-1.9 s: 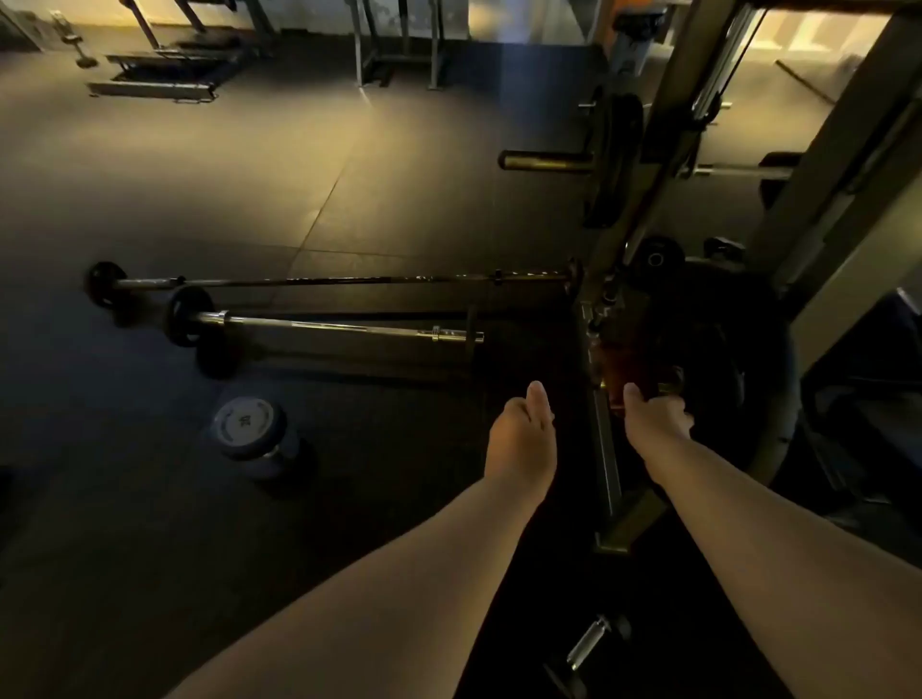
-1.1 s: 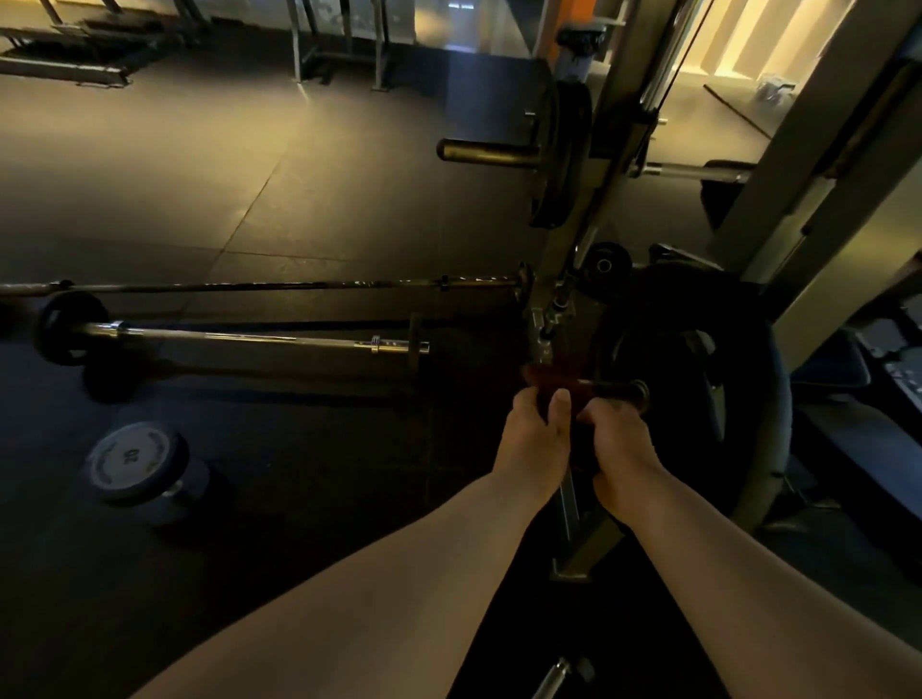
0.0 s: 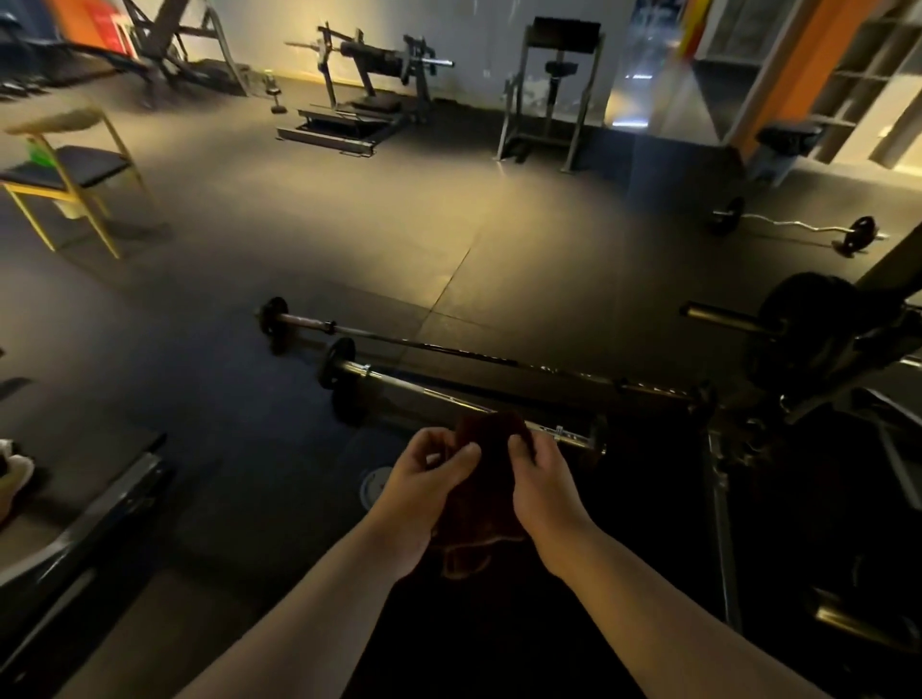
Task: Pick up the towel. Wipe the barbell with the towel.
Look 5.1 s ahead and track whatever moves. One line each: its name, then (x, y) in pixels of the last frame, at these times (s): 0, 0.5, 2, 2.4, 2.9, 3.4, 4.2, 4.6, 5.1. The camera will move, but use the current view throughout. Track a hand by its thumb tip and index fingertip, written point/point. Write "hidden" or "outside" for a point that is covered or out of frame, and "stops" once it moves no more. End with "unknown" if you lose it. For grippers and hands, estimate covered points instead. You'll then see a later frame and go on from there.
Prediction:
dark red towel: (486, 490) (438, 369) (445, 255) (450, 250) (436, 315) (476, 384) (486, 403) (484, 403) (473, 398)
left hand: (477, 451)/(466, 450) (412, 350)/(419, 335) (432, 245)/(432, 239) (436, 248)/(440, 241) (434, 309)/(441, 307) (460, 382)/(463, 383) (468, 403)/(472, 396) stops
right hand: (515, 429)/(499, 430) (455, 356)/(449, 363) (460, 253)/(474, 243) (462, 255)/(461, 248) (445, 315)/(448, 317) (476, 384)/(476, 384) (484, 404)/(487, 409) (482, 405)/(487, 406) (467, 403)/(472, 401)

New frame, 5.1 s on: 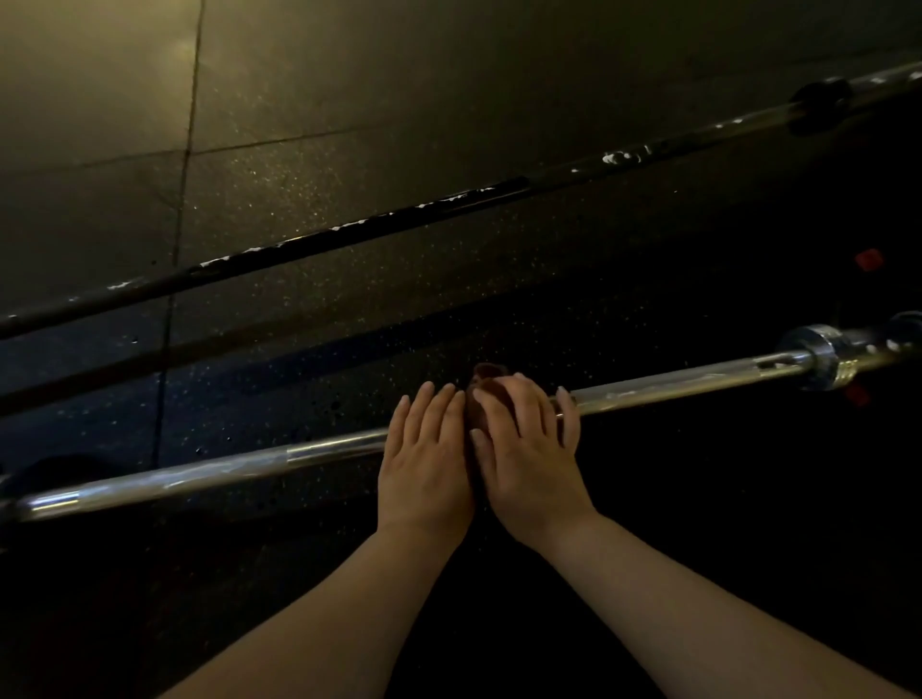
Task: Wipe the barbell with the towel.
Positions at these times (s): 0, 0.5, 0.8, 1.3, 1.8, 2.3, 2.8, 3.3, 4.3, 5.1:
dark red towel: (487, 389) (496, 399) (498, 391) (448, 400) (463, 403) (501, 390) (477, 399) (612, 372) (644, 359) (738, 341)
left hand: (476, 434)/(462, 382) (475, 434)/(465, 396) (463, 429)/(459, 381) (432, 443)/(428, 386) (438, 442)/(423, 395) (436, 443)/(427, 394) (455, 427)/(442, 407) (531, 399)/(520, 382) (598, 390)/(592, 370) (629, 387)/(624, 361)
right hand: (478, 427)/(481, 395) (507, 433)/(511, 395) (503, 431)/(505, 381) (446, 445)/(442, 386) (468, 442)/(471, 402) (485, 413)/(489, 392) (477, 430)/(478, 403) (619, 375)/(610, 367) (656, 384)/(649, 360) (745, 361)/(730, 340)

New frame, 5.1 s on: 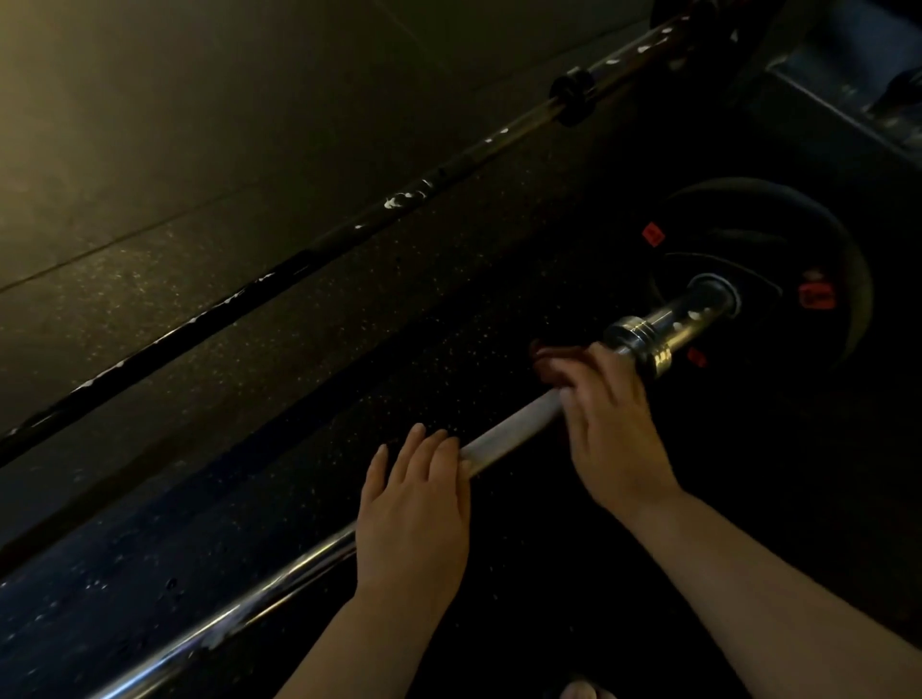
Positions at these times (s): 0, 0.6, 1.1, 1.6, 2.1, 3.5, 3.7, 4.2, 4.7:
dark red towel: (559, 363) (546, 382) (575, 346) (499, 398) (410, 467) (456, 443) (537, 389) (535, 383) (577, 351)
left hand: (462, 461)/(460, 423) (464, 460)/(462, 423) (456, 464)/(454, 423) (417, 497)/(405, 471) (380, 525)/(374, 483) (442, 480)/(431, 441) (441, 473)/(433, 442) (453, 461)/(445, 433) (455, 468)/(450, 431)
right hand: (568, 386)/(555, 361) (551, 413)/(538, 384) (581, 365)/(564, 349) (494, 426)/(486, 405) (410, 506)/(406, 476) (464, 479)/(452, 445) (537, 423)/(529, 391) (537, 413)/(527, 390) (578, 373)/(564, 359)

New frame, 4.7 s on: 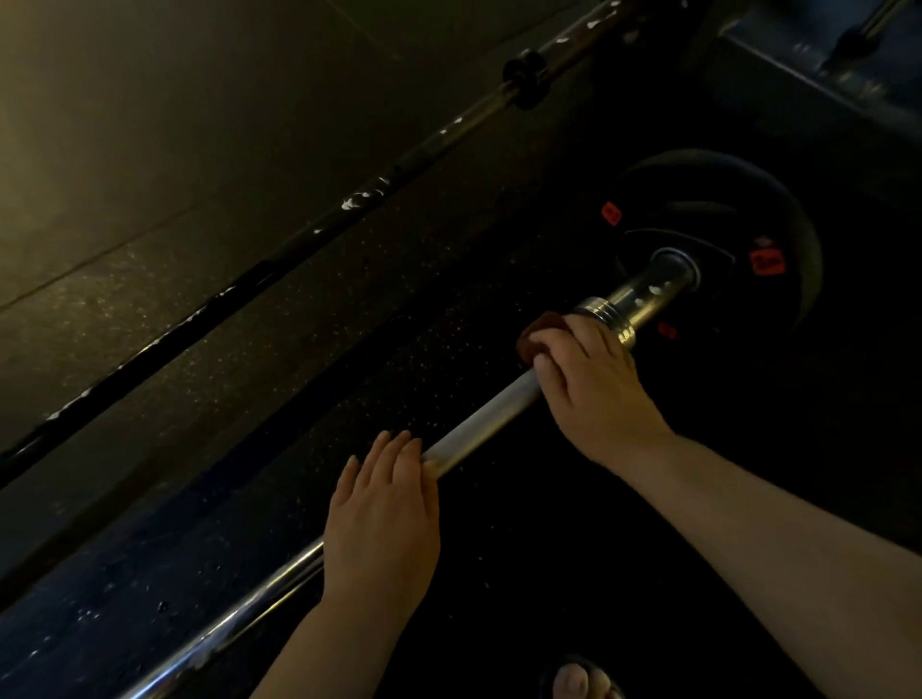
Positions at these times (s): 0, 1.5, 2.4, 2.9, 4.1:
dark red towel: (542, 336) (357, 488) (317, 520) (211, 596) (184, 644)
left hand: (428, 464)/(423, 427) (330, 575)/(318, 518) (162, 686)/(154, 618) (160, 676)/(155, 611) (167, 671)/(181, 627)
right hand: (543, 357)/(530, 345) (379, 517)/(369, 476) (320, 549)/(323, 501) (227, 660)/(207, 576) (249, 609)/(261, 530)

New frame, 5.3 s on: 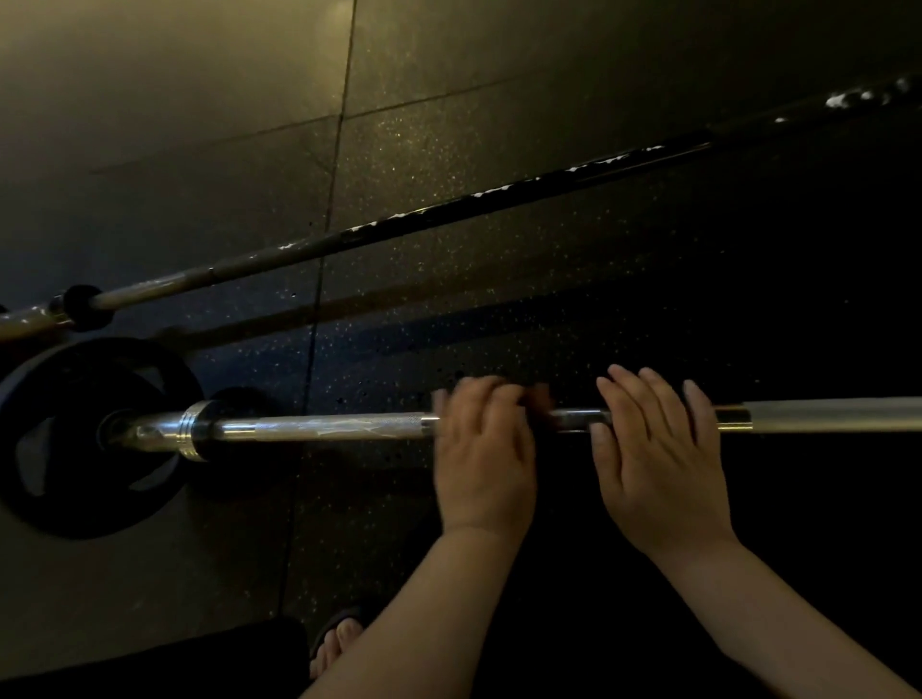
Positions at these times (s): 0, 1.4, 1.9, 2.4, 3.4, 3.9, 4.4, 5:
dark red towel: (532, 405) (637, 379) (768, 378) outside outside outside outside outside
left hand: (515, 412)/(517, 391) (628, 368)/(618, 330) (688, 403)/(676, 395) (765, 400)/(750, 416) (918, 401)/(894, 387) outside/(919, 385) outside outside
right hand: (607, 421)/(619, 384) (610, 445)/(629, 383) (777, 408)/(774, 383) outside outside outside outside outside

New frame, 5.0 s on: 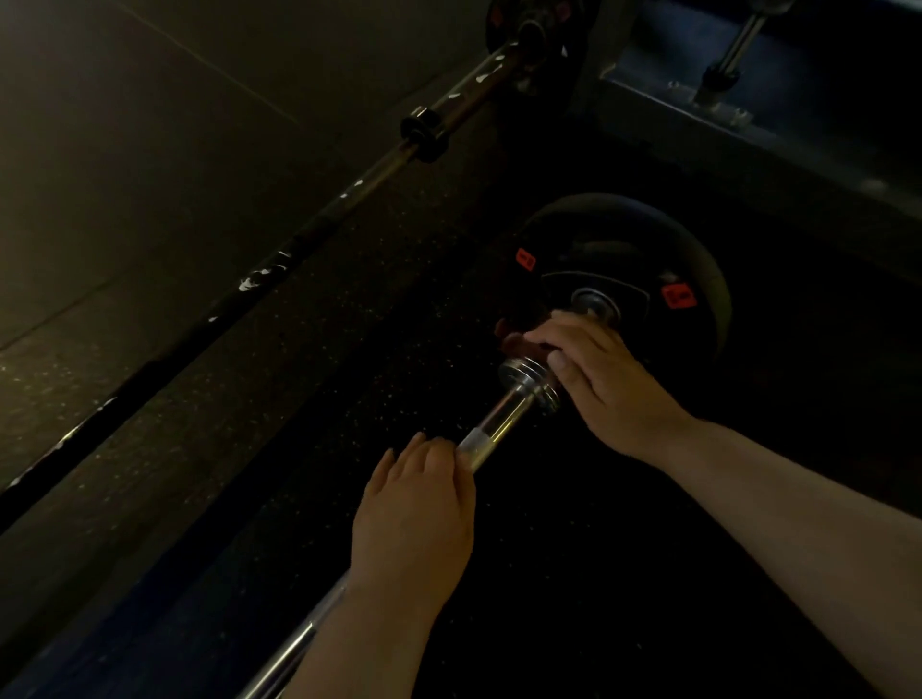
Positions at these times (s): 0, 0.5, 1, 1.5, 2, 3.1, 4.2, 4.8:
dark red towel: (524, 343) (557, 318) (530, 333) (538, 321) (560, 313) (516, 327) (501, 358) (452, 424)
left hand: (464, 455)/(459, 431) (483, 441)/(474, 405) (494, 424)/(478, 383) (505, 419)/(490, 374) (505, 416)/(491, 376) (505, 416)/(489, 378) (463, 459)/(446, 417) (406, 519)/(398, 478)
right hand: (556, 353)/(527, 338) (582, 328)/(555, 298) (557, 371)/(530, 338) (561, 327)/(531, 308) (580, 333)/(570, 296) (539, 317)/(516, 306) (530, 390)/(514, 365) (478, 430)/(465, 403)

